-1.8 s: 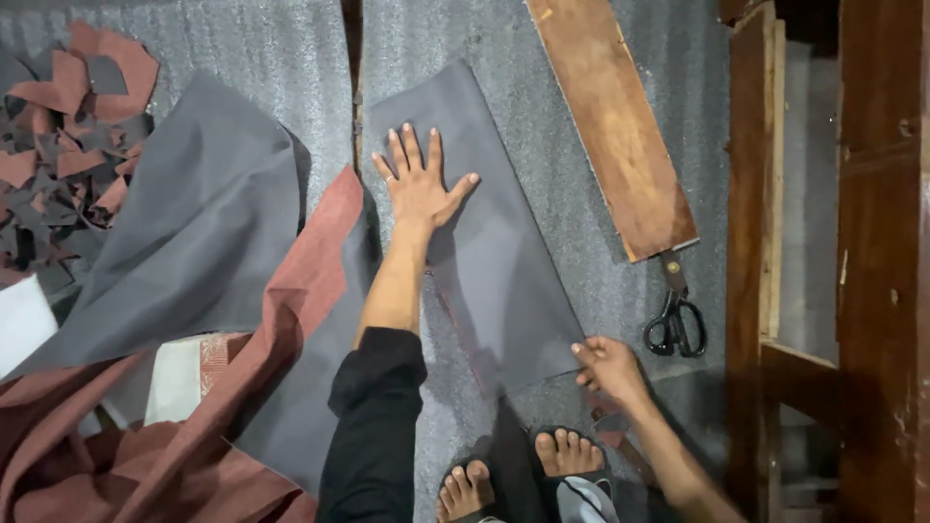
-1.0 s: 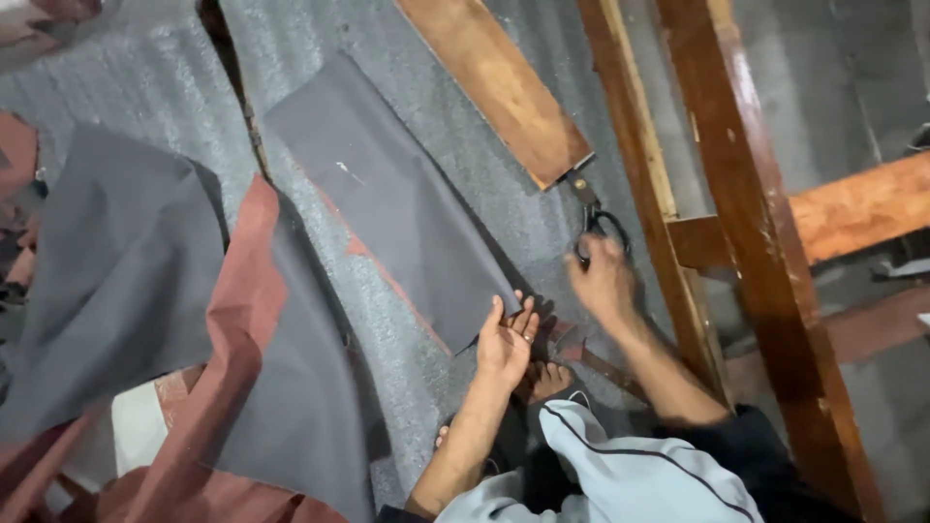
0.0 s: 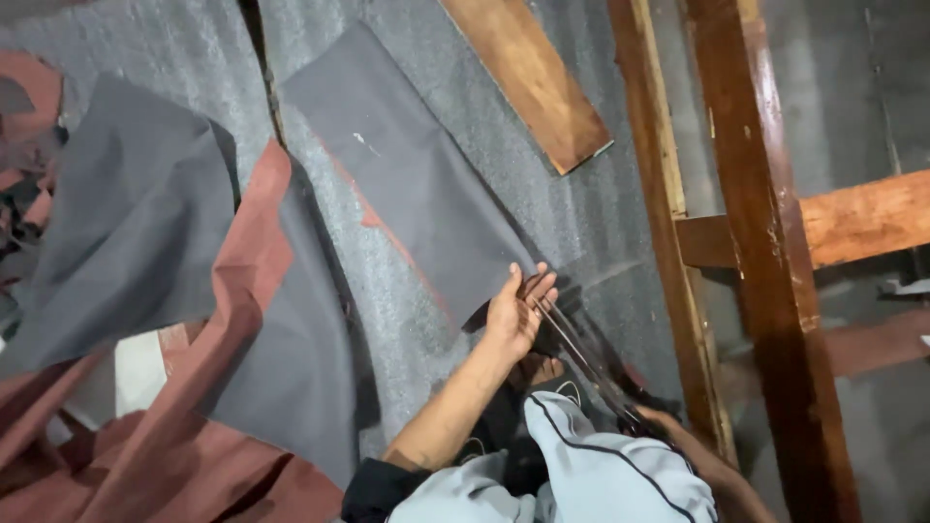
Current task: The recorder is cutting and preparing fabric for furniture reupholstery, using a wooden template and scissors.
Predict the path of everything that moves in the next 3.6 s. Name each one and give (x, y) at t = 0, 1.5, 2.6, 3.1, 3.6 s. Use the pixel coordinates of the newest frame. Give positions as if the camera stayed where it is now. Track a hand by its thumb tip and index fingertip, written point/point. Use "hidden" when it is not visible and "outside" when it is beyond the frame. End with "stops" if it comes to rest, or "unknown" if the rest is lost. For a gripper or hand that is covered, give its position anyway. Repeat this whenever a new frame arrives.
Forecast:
black-handled scissors: (596, 375) (545, 326) (533, 295) (525, 276) (524, 247)
small folded grey fabric piece: (411, 182) (425, 206) (455, 228) stops
left hand: (512, 267)/(536, 269) (517, 314)/(541, 324) (511, 359)/(529, 365) (504, 365)/(520, 376) (499, 374)/(515, 383)
right hand: (654, 455)/(639, 413) (575, 341)/(544, 369) (566, 294)/(535, 329) (558, 277)/(523, 309) (565, 256)/(521, 290)

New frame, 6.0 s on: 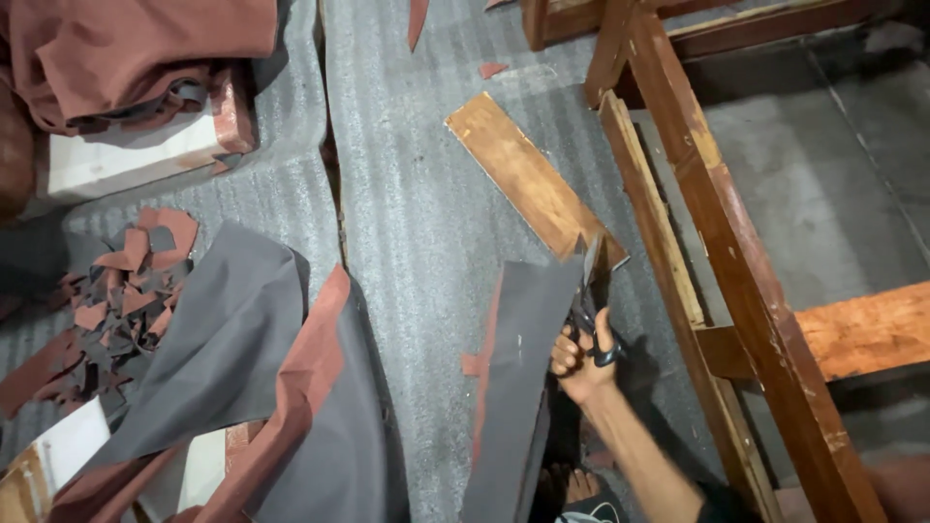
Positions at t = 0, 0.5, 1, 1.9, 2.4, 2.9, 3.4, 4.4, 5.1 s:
black-handled scissors: (584, 302) (578, 304) (629, 377) (636, 391) hidden hidden hidden (665, 410) (665, 410)
small folded grey fabric piece: hidden hidden (437, 427) (532, 119) stops
large red and grey fabric sheet: (254, 400) (254, 400) (254, 400) (254, 400) (254, 400) (254, 400) outside (426, 387) (447, 356)
right hand: (614, 312)/(570, 333) (607, 315)/(564, 336) (614, 405)/(626, 414) (621, 441)/(641, 427) (509, 344)/(526, 353) (431, 267)/(439, 257) (451, 416)/(446, 400) (697, 312)/(702, 304) (710, 305)/(714, 298)

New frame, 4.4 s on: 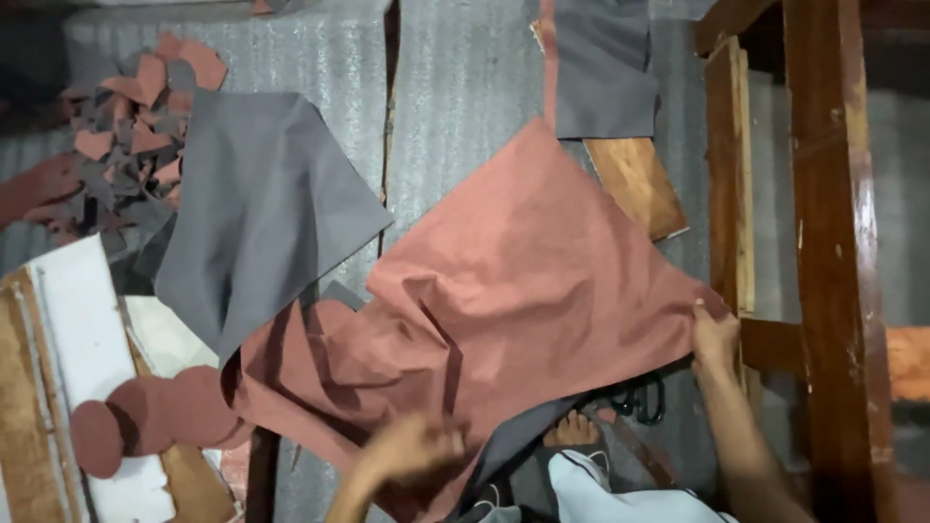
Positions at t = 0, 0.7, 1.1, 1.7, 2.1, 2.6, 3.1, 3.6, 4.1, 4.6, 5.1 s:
large red and grey fabric sheet: (421, 305) (447, 285) (468, 271) (446, 244) (421, 275) (423, 276) (404, 276) (430, 279) (431, 247) (414, 247) (409, 253)
left hand: (452, 432)/(447, 414) (450, 167)/(442, 163) (518, 124)/(507, 93) (464, 144)/(448, 110) (386, 294)/(360, 273) (392, 216)/(378, 192) (527, 107)/(520, 117) (458, 182)/(444, 174) (438, 149)/(431, 149) (409, 147)/(403, 149) (413, 171)/(392, 162)
right hand: (697, 298)/(703, 292) (718, 294)/(722, 288) (701, 303)/(709, 299) (688, 301)/(688, 272) (661, 316)/(655, 289) (663, 309)/(658, 284) (667, 352)/(661, 325) (651, 380)/(637, 352) (634, 361)/(622, 340) (598, 376)/(600, 373) (563, 222)/(572, 207)

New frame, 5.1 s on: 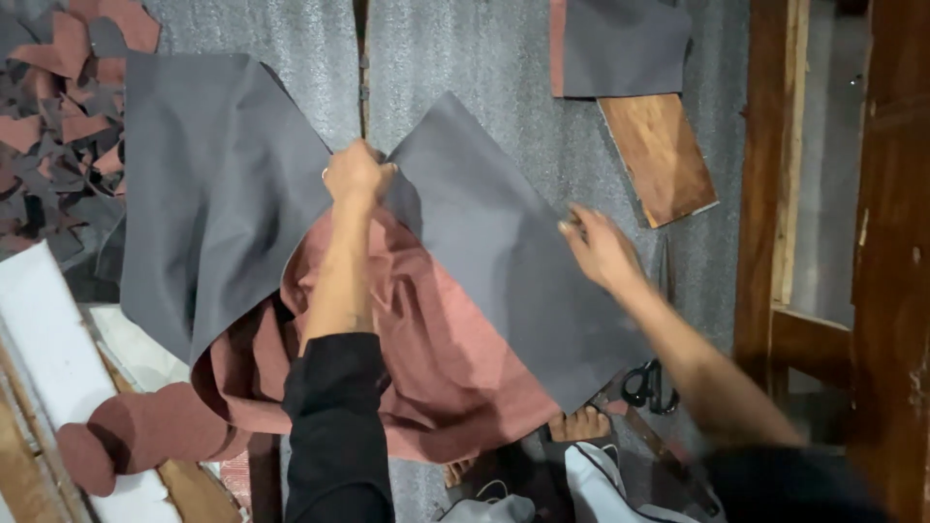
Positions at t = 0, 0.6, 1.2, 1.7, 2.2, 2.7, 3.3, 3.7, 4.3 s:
wooden template board: (658, 157) (658, 157) (658, 157) (658, 157) (658, 157) (652, 156) (600, 133) (529, 185) (516, 196)
large red and grey fabric sheet: (392, 264) (379, 243) (403, 197) (402, 235) (381, 233) (374, 245) stops
left hand: (394, 167)/(370, 157) (465, 156)/(439, 108) (476, 177)/(452, 136) (361, 158)/(357, 160) (464, 161)/(426, 112) (501, 271)/(481, 222) (497, 376)/(481, 333) stops
right hand: (562, 229)/(570, 211) (550, 160)/(566, 163) (637, 240)/(657, 225) (580, 325)/(577, 288) (571, 368)/(560, 342) (637, 221)/(695, 171) (682, 231)/(621, 213) (582, 313)/(599, 248) (575, 312)/(586, 251)

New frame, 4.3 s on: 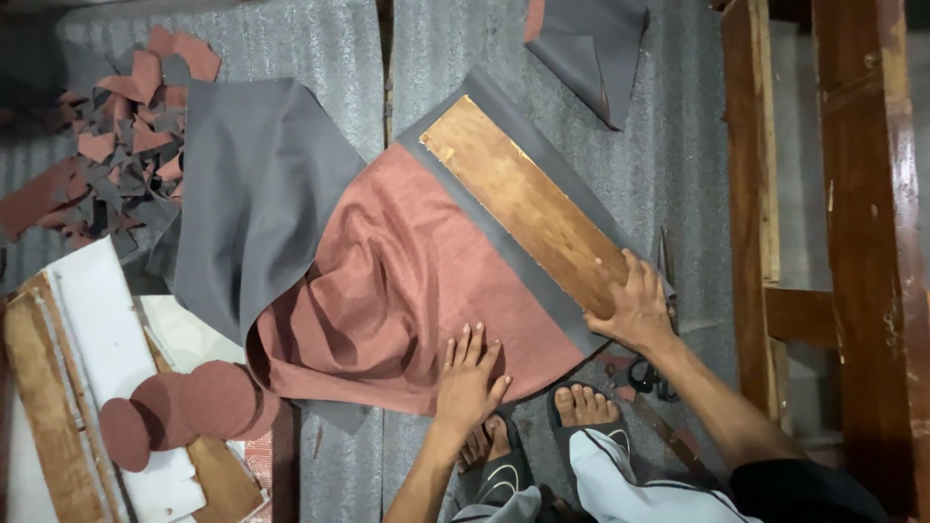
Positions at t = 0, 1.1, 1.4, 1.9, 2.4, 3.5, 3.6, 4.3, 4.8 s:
black-handled scissors: (651, 372) (651, 372) (648, 336) (654, 350) (614, 413) (580, 392) (582, 391) (570, 379) (551, 365)
wooden template board: (526, 206) (500, 210) stops
large red and grey fabric sheet: (392, 254) (392, 254) (392, 254) (338, 281) (323, 274) (319, 293) (317, 293) stops
left hand: (507, 379)/(495, 342) (542, 385)/(532, 348) (536, 378)/(543, 360) (540, 373)/(545, 356) (541, 376)/(544, 356) (542, 374)/(545, 356) (541, 375)/(546, 356) (544, 383)/(547, 375) (542, 386)/(546, 379)
right hand: (589, 319)/(597, 259) (649, 300)/(656, 288) (645, 353)/(671, 333) (663, 383)/(666, 375) (668, 465)/(674, 451) (620, 414)/(642, 433) (619, 415)/(643, 434) (603, 403)/(608, 408) (587, 385)/(596, 397)

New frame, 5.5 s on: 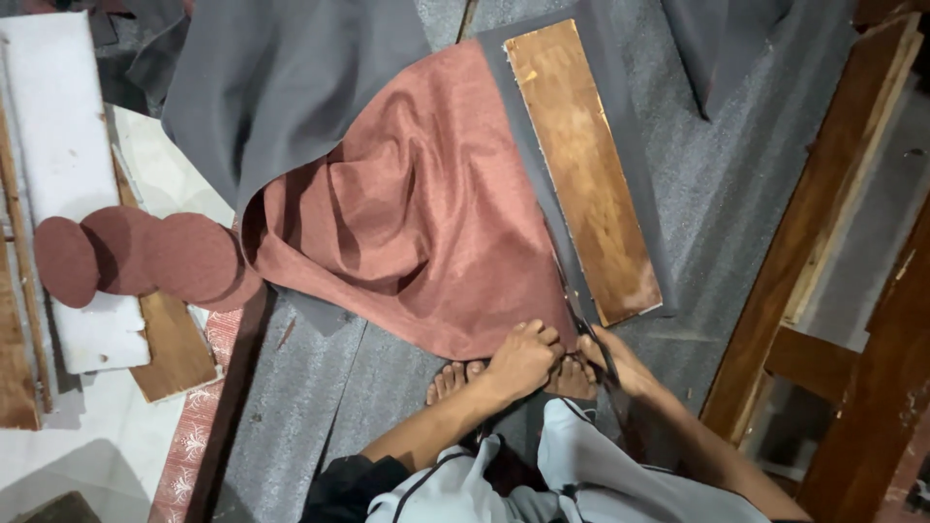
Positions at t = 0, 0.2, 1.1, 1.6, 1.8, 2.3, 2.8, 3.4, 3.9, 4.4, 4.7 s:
black-handled scissors: (581, 323) (578, 311) (574, 279) (568, 250) (562, 236) (552, 214) (542, 194) (529, 160) (514, 127) (509, 85) (576, 95)
large red and grey fabric sheet: (385, 182) (382, 182) (396, 174) (391, 175) (386, 175) (382, 180) (377, 187) (370, 193) (364, 193) (368, 187) (351, 156)
left hand: (553, 364)/(558, 357) (552, 363)/(556, 357) (547, 366)/(548, 361) (544, 367)/(548, 363) (542, 371)/(545, 368) (536, 379)/(538, 377) (529, 387)/(532, 385) (529, 395)/(528, 393) (527, 395)/(525, 395) (527, 384)/(528, 384) (400, 332)/(399, 328)
right hand: (580, 339)/(581, 353) (573, 328)/(582, 348) (568, 295)/(576, 318) (563, 263)/(564, 282) (555, 252)/(564, 275) (549, 229)/(554, 255) (541, 206)/(543, 231) (532, 171)/(538, 198) (515, 153)/(528, 177) (508, 110)/(516, 137) (566, 138)/(576, 145)

